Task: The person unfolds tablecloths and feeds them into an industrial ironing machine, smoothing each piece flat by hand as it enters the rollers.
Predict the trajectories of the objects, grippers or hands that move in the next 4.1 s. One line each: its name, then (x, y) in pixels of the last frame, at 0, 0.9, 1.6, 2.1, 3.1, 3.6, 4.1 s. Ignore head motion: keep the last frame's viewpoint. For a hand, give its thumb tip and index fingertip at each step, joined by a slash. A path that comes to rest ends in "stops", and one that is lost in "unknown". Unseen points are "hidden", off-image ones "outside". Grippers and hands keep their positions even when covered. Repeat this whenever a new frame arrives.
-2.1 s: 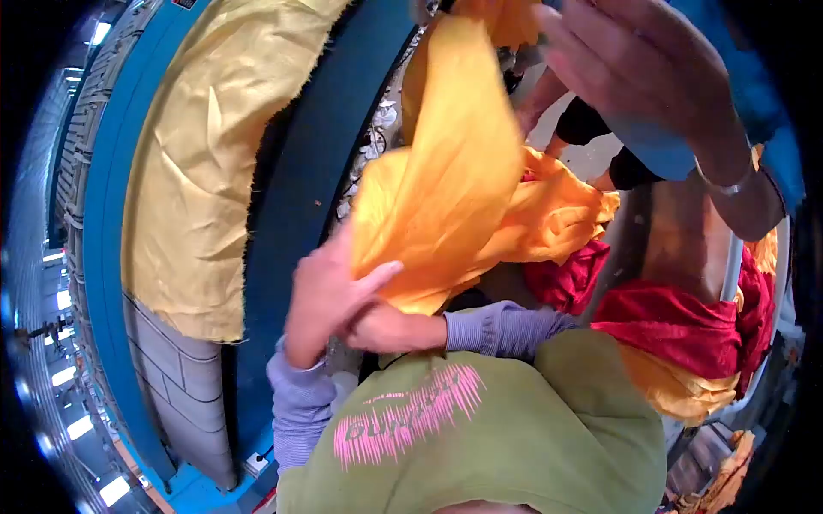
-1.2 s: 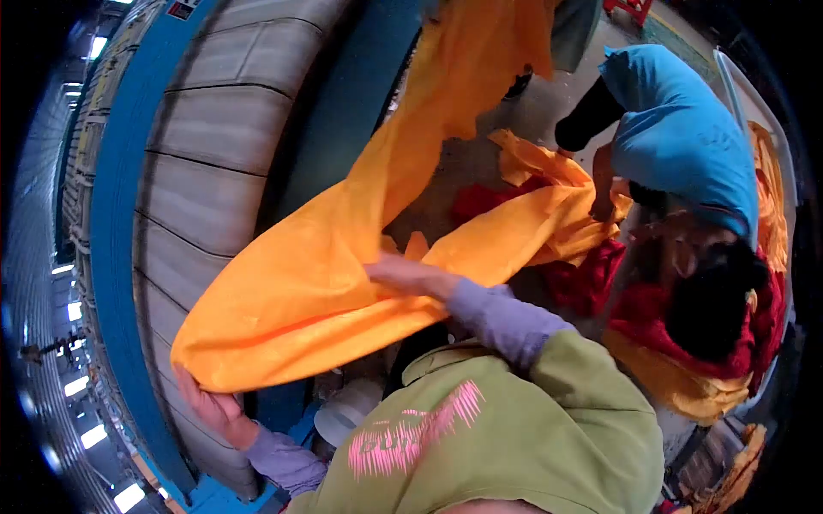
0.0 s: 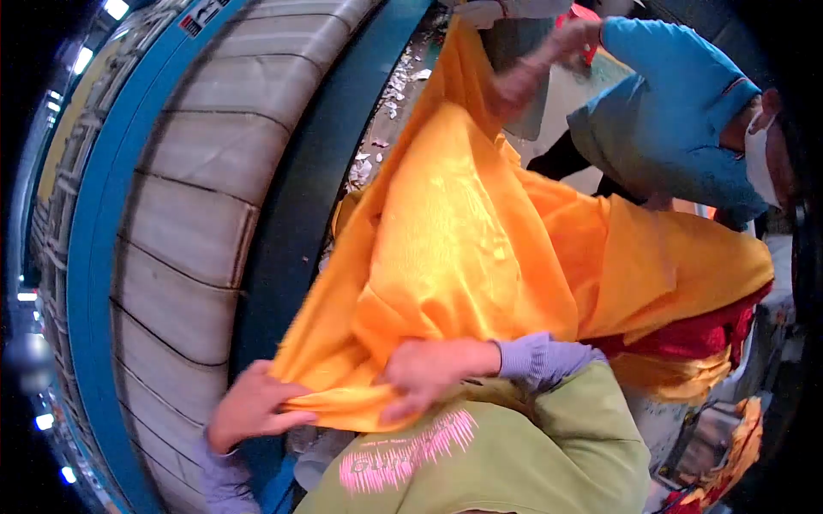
orange satin tablecloth: (450, 244) (397, 290) (376, 238) (367, 239) (409, 228) (398, 210) (363, 235)
left hand: (312, 421)/(313, 398) (305, 429)/(315, 404) (223, 384)/(222, 386) (319, 406)/(292, 411) (360, 414)/(350, 404) (329, 369)/(329, 346) (328, 365)/(311, 357)
right hand: (387, 420)/(401, 392) (421, 404)/(409, 379) (562, 27)/(555, 22) (464, 228)/(439, 175) (457, 348)/(453, 335) (373, 362)/(385, 345) (386, 350)/(397, 339)

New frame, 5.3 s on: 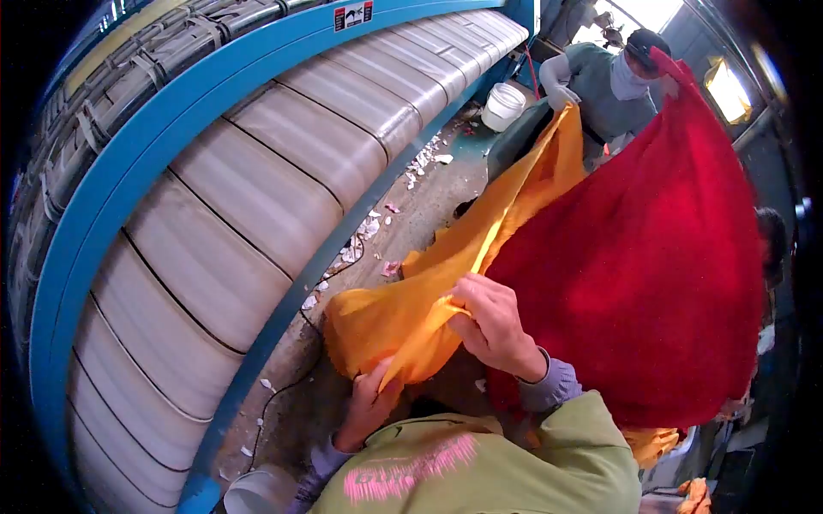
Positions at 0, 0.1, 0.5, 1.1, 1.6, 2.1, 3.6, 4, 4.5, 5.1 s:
orange satin tablecloth: (437, 276) (431, 278) (433, 290) (551, 249) (532, 204) (408, 191) (331, 240) (385, 242) (447, 225) (447, 225)
red patterned tablecloth: (643, 270) (643, 270) (643, 270) (643, 270) (643, 270) (643, 270) (643, 270) (643, 270) (594, 309) (627, 293)
left hand: (399, 376)/(401, 358) (391, 369)/(391, 355) (428, 353)/(426, 327) (502, 370)/(526, 313) (443, 338)/(436, 331) (377, 301)/(376, 294) (213, 402)/(210, 394) (267, 397)/(255, 367) (435, 338)/(423, 324) (397, 397)/(396, 388)
right hand: (452, 311)/(454, 299) (461, 292)/(465, 278) (472, 260)/(474, 244) (522, 355)/(540, 339) (451, 327)/(454, 268) (339, 110)/(343, 113) (305, 299)/(305, 269) (527, 389)/(535, 376) (487, 320)/(473, 294) (565, 335)/(547, 322)

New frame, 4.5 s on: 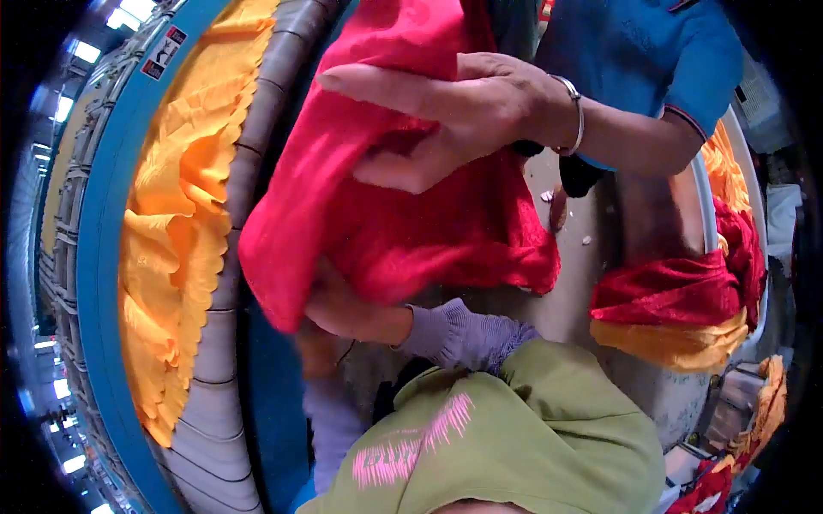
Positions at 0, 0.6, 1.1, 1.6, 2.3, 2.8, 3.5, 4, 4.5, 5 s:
red patterned tablecloth: (386, 206) (386, 181) (279, 310) (138, 328) (167, 334) (185, 309) (213, 252) (215, 188) stops
red patterned tablecloth: hidden hidden hidden outside outside outside outside (574, 224) (386, 207) (351, 164)
left hand: (297, 293)/(294, 278) (320, 356)/(318, 347) (282, 408)/(287, 397) (244, 406)/(249, 397) (256, 452)/(254, 442) (266, 407)/(260, 400) (237, 365)/(229, 343) (470, 315)/(423, 257) (264, 346)/(269, 330) (386, 318)/(346, 272)
right hand: (301, 265)/(298, 232) (452, 241)/(420, 227) (287, 411)/(239, 324) (144, 360)/(133, 331) (178, 325)/(164, 292) (164, 341)/(149, 307) (556, 313)/(560, 311) (463, 210)/(449, 201) (453, 223)/(441, 222) (225, 232)/(238, 233)

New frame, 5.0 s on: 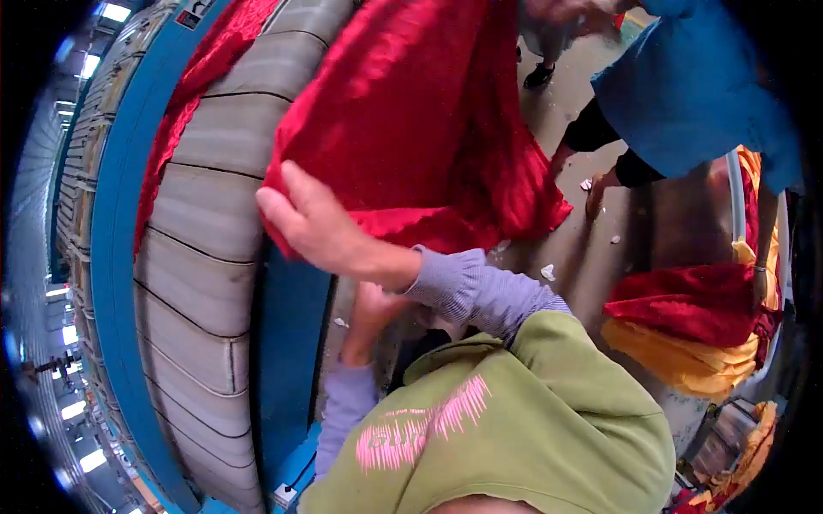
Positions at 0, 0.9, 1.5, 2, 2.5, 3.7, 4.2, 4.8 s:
red patterned tablecloth: (411, 135) (103, 229) (202, 190) (245, 230) (225, 300) (248, 252) (289, 172) (289, 172)
red patterned tablecloth: hidden (608, 125) (608, 125) (608, 125) (608, 125) (608, 125) (585, 178) (408, 149)
left hand: (419, 295)/(383, 242) (326, 328)/(324, 315) (292, 304)/(294, 298) (282, 375)/(281, 366) (225, 443)/(225, 444) (220, 389)/(211, 366) (466, 302)/(442, 251) (255, 341)/(250, 322)
right hand: (261, 195)/(275, 195) (100, 171)/(110, 154) (193, 289)/(178, 254) (224, 277)/(210, 236) (188, 290)/(175, 250) (574, 319)/(593, 298) (519, 227)/(536, 215) (425, 281)/(423, 265)

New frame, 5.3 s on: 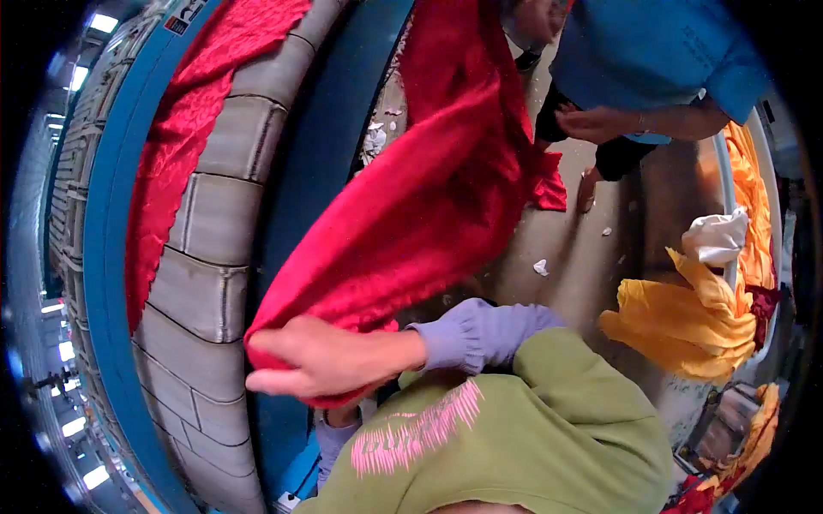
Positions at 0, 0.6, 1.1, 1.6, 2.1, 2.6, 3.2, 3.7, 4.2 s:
red patterned tablecloth: (411, 206) (343, 194) (326, 194) (150, 377) (207, 295) (191, 244) (217, 216) (200, 286) (225, 284)
left hand: (339, 327)/(328, 300) (209, 460)/(192, 461) (188, 441)/(165, 438) (322, 471)/(342, 476) (302, 366)/(312, 366) (241, 409)/(240, 403) (311, 344)/(311, 331) (304, 425)/(304, 420) (254, 447)/(256, 444)
right hand: (258, 388)/(284, 364) (376, 208)/(366, 216) (364, 216)/(362, 218) (305, 259)/(285, 242) (396, 233)/(419, 212) (152, 255)/(148, 241) (157, 299)/(160, 267) (223, 319)/(203, 281) (193, 302)/(177, 263)

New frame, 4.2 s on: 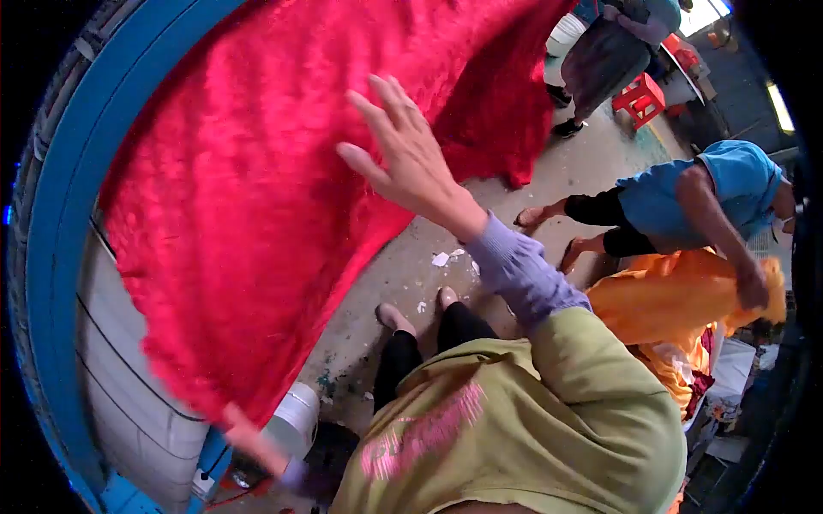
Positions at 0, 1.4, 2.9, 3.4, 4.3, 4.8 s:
red patterned tablecloth: (296, 173) (463, 86) (463, 86) hidden hidden hidden
light orange floral tablecloth: (675, 296) (675, 296) (614, 214) (496, 196) (392, 166) (476, 125)
left hand: (228, 405)/(225, 401) (495, 293)/(479, 218) (459, 267)/(454, 246) outside/(151, 482) unknown
right hand: (342, 153)/(359, 93) (609, 281)/(610, 278) (593, 229)/(594, 217) (523, 195)/(480, 191) (499, 195)/(499, 190) (522, 185)/(516, 188)

